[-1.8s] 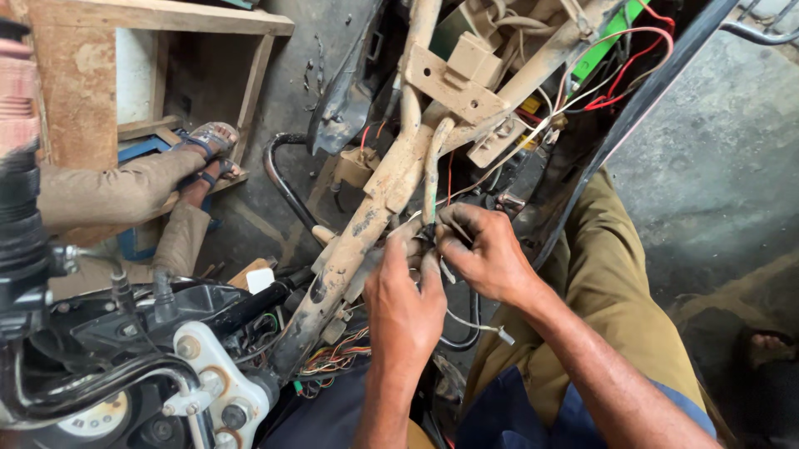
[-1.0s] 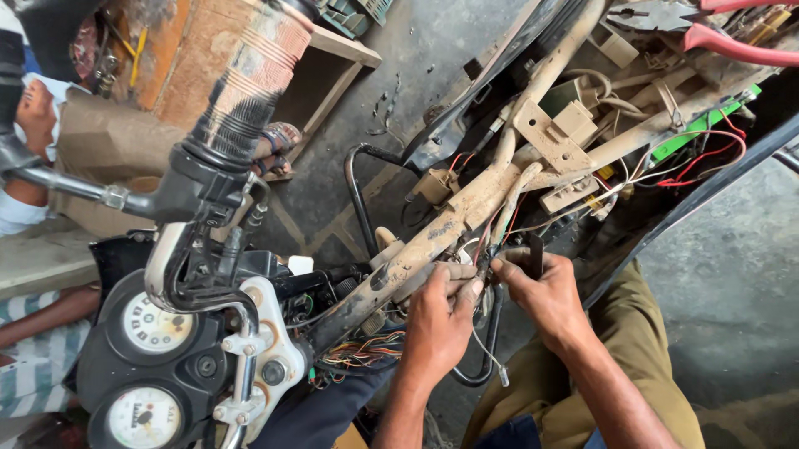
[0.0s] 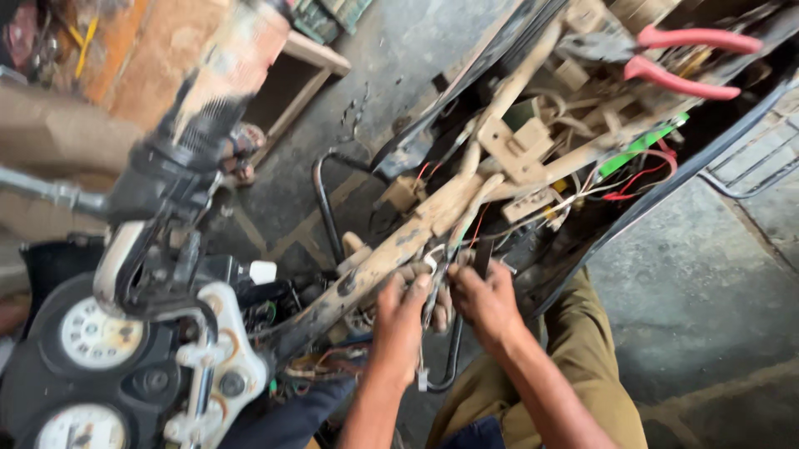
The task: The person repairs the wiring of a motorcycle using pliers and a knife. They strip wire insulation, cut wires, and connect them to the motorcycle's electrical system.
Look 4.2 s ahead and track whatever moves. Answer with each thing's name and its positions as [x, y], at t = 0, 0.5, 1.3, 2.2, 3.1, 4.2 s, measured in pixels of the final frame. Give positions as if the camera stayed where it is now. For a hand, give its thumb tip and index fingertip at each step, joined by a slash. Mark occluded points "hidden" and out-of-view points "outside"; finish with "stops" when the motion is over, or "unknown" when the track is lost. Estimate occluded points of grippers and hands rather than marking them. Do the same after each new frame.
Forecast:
multicolored wiring harness: [444, 259] [450, 239] [450, 253] [447, 297] [447, 303] [442, 303]
flat metal knife blade: [482, 257] [493, 251] [498, 269] hidden hidden hidden
left hand: [429, 277]/[434, 274] [452, 246]/[443, 248] [435, 263]/[443, 276] [428, 315]/[429, 296] [429, 322]/[426, 305] [420, 322]/[418, 304]
right hand: [455, 264]/[452, 267] [464, 241]/[455, 237] [475, 260]/[469, 267] [467, 308]/[477, 286] [449, 346]/[469, 311] [456, 334]/[472, 293]

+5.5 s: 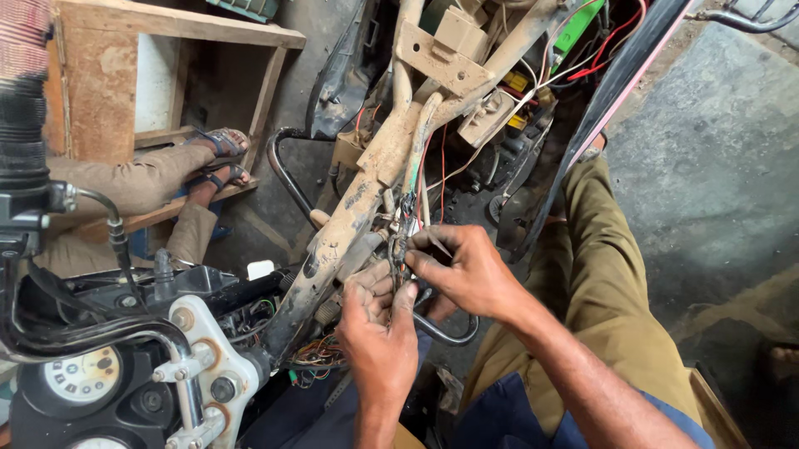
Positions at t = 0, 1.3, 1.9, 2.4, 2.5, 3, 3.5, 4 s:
multicolored wiring harness: [402, 243] [392, 230] [394, 232] [391, 226] [390, 223] [390, 229] [399, 227] [401, 214]
flat metal knife blade: [439, 246] [439, 224] [440, 224] [426, 225] [420, 223] [411, 218] [448, 207] [426, 187]
left hand: [410, 287]/[389, 267] [372, 233]/[370, 225] [375, 234]/[379, 227] [372, 237]/[375, 225] [371, 239]/[374, 227] [362, 245]/[370, 235] [387, 254]/[411, 256] [418, 310]/[407, 304]
right hand: [416, 261]/[413, 259] [402, 232]/[397, 227] [407, 239]/[407, 234] [402, 237]/[403, 237] [395, 236]/[392, 238] [386, 228]/[382, 239] [421, 209]/[407, 219] [399, 185]/[396, 202]

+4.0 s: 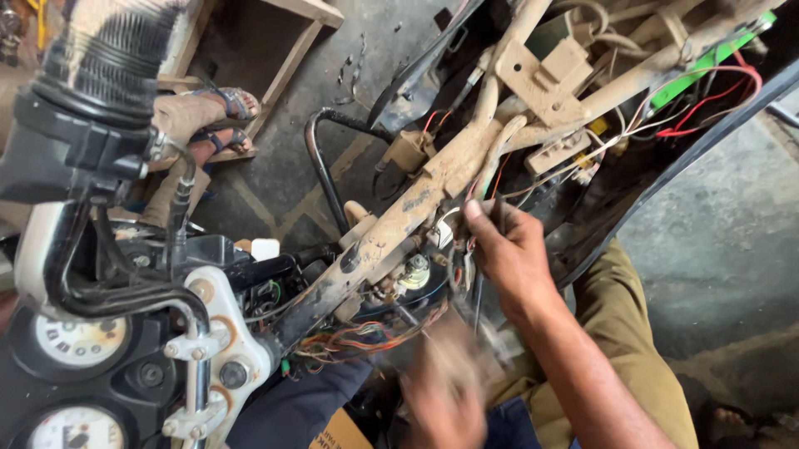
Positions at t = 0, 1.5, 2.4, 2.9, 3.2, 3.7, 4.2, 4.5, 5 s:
multicolored wiring harness: [464, 237] [451, 241] [469, 251] [471, 253] [477, 253] [473, 267] [471, 266] [473, 265] [476, 270]
flat metal knife blade: [497, 216] [490, 227] [518, 273] [500, 266] [503, 280] [519, 298] [508, 292] [503, 293] [501, 314]
left hand: [475, 340]/[462, 332] [432, 246]/[448, 274] [442, 253]/[451, 260] [445, 262]/[450, 269] [449, 269]/[458, 277] [444, 269]/[455, 268] [440, 266]/[452, 263] [443, 271]/[456, 271] [448, 274]/[460, 284]
right hand: [469, 207]/[460, 223] [456, 232]/[453, 243] [498, 255]/[511, 248] [487, 254]/[499, 249] [488, 263]/[504, 249] [500, 278]/[508, 269] [492, 270]/[503, 260] [487, 275]/[501, 265] [483, 298]/[494, 287]

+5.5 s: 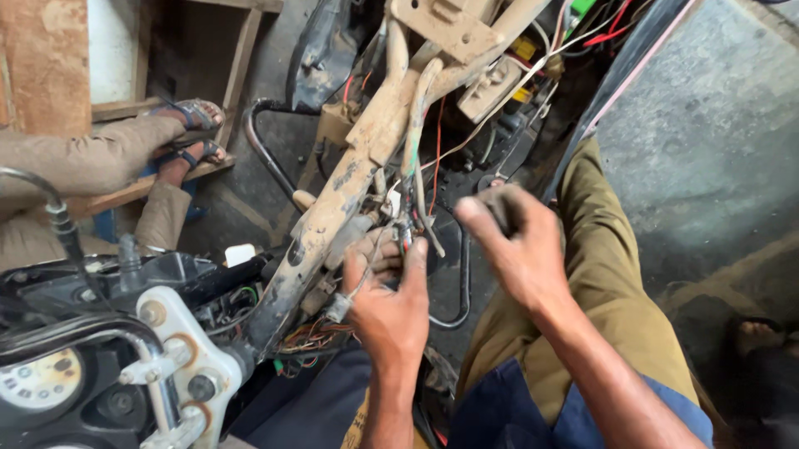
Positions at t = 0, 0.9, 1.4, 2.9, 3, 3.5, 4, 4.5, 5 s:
multicolored wiring harness: [406, 224] [413, 220] [411, 221] [424, 205] [421, 206] [403, 208] [405, 203] [420, 212] [430, 209]
flat metal knife blade: [499, 213] [447, 200] [460, 215] [468, 193] [460, 190] [427, 193] [459, 188] [447, 251] [452, 264]
left hand: [418, 243]/[394, 235] [396, 235]/[406, 241] [390, 259]/[385, 243] [416, 198]/[425, 216] [384, 203]/[404, 211] [408, 232]/[406, 239] [392, 215]/[390, 214] [405, 208]/[411, 214] [411, 194]/[422, 187]
right hand: [449, 209]/[464, 215] [417, 189]/[412, 201] [421, 218]/[417, 226] [429, 184]/[409, 183] [428, 178]/[409, 183] [401, 183]/[389, 189] [437, 188]/[414, 199] [415, 252]/[413, 270] [425, 264]/[415, 282]

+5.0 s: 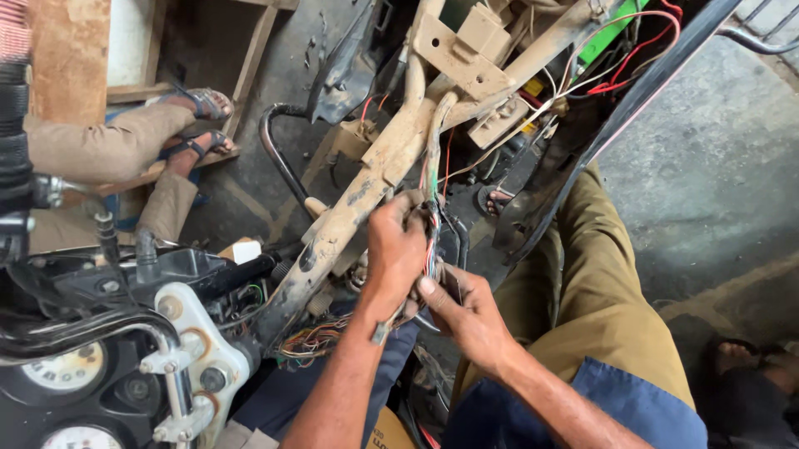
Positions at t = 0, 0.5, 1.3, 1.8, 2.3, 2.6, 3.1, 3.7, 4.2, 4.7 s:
multicolored wiring harness: [432, 231] [427, 221] [426, 221] [412, 210] [370, 193] [393, 192] [393, 182] [363, 108] [355, 70] [373, 66]
flat metal knife blade: [449, 284] [451, 273] [460, 291] [463, 186] [420, 187] [434, 221] [482, 218] [422, 136] [438, 102] [616, 35]
strip of old insulation tape: hidden hidden hidden hidden hidden [417, 185] [429, 182] [414, 141] [407, 97] [524, 56]
left hand: [415, 215]/[426, 209] [416, 206]/[433, 218] [400, 182]/[418, 183] [390, 222]/[382, 233] [341, 186]/[315, 189] [339, 123]/[316, 142] [322, 123]/[304, 119] [281, 42]/[281, 63] [262, 16]/[274, 34] [282, 15]/[272, 36]
right hand: [425, 282]/[415, 298] [430, 264]/[429, 295] [437, 272]/[417, 299] [441, 194]/[420, 179] [384, 202]/[377, 186] [441, 229]/[426, 194] [461, 214]/[455, 193] [395, 158]/[397, 169] [411, 106]/[426, 115] [559, 59]/[551, 71]

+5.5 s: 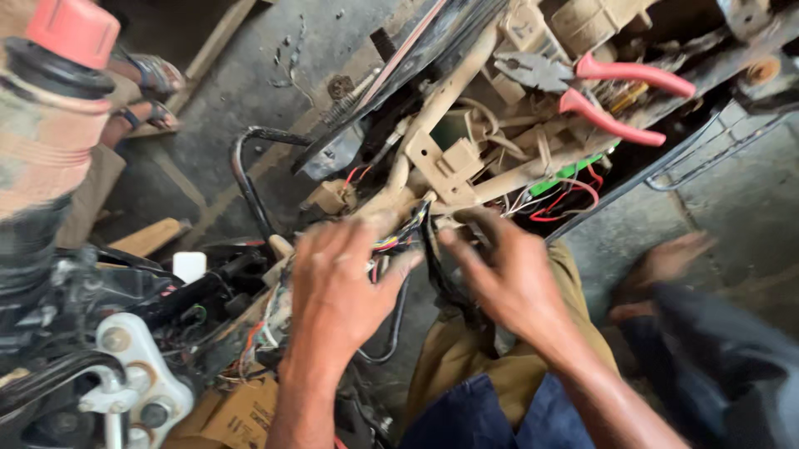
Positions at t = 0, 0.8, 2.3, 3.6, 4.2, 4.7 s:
multicolored wiring harness: [393, 241] [384, 252] [360, 278] hidden [353, 282] [339, 279]
flat metal knife blade: [477, 237] [447, 293] [444, 328] [466, 331] [680, 366] [595, 338]
strip of old insulation tape: [433, 256] [431, 258] [431, 269] hidden [636, 333] hidden
left hand: [409, 259]/[381, 226] [358, 254]/[380, 238] [424, 249]/[436, 257] [472, 406]/[453, 357] [332, 267]/[331, 237] [192, 286]/[128, 276]
right hand: [450, 242]/[465, 224] [440, 282]/[439, 288] [443, 330]/[449, 327] [484, 370]/[487, 352] [657, 356]/[692, 339] [570, 323]/[576, 309]

